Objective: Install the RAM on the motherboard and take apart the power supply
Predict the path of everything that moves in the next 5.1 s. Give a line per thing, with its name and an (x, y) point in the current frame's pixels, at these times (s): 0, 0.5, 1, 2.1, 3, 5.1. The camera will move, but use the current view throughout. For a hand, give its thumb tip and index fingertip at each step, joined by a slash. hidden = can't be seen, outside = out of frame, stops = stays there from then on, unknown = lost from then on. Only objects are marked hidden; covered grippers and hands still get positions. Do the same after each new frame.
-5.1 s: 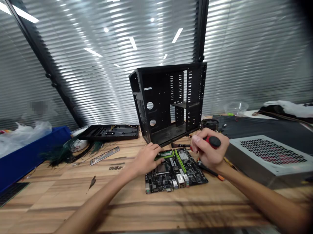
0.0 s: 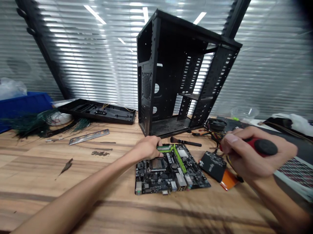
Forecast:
red-handled screwdriver: hidden (249, 154) (247, 158) (232, 158) (229, 158) (237, 159)

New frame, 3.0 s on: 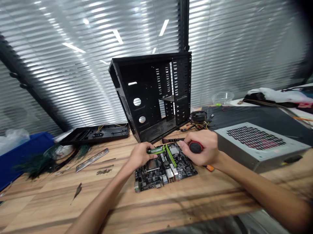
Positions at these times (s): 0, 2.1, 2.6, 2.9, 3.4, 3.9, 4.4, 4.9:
red-handled screwdriver: (194, 147) (198, 147) (198, 148) (199, 147) (213, 143) (205, 146) (207, 149) (192, 152)
right hand: (181, 143)/(188, 149) (189, 139)/(198, 149) (187, 141)/(193, 147) (188, 140)/(193, 146) (199, 132)/(203, 140) (192, 137)/(197, 143) (192, 140)/(199, 146) (209, 131)/(208, 140)

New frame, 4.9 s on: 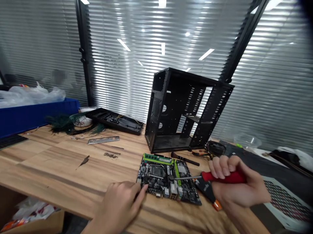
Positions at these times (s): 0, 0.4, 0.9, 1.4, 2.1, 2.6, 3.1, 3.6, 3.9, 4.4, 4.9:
red-handled screwdriver: (210, 177) (205, 174) (203, 171) (202, 168) (208, 166) (205, 164) (195, 160) (193, 161) stops
left hand: (144, 186)/(136, 199) (144, 186)/(137, 199) (144, 186)/(135, 201) (139, 180)/(128, 194) (138, 179)/(129, 190) (139, 180)/(130, 189) stops
right hand: (239, 165)/(234, 173) (229, 160)/(224, 168) (223, 155)/(221, 165) (217, 146)/(217, 158) (218, 144)/(218, 156) (224, 142)/(210, 155) (216, 146)/(202, 154) (210, 147)/(200, 157) stops

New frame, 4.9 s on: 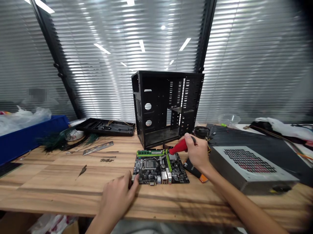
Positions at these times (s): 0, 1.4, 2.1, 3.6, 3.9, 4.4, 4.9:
red-handled screwdriver: (175, 150) (175, 150) (172, 175) (168, 182) stops
right hand: (186, 135)/(181, 144) (185, 136)/(182, 147) (172, 184)/(169, 170) (165, 196)/(166, 178) (164, 194)/(166, 180) (167, 192)/(166, 179) (167, 192)/(166, 178)

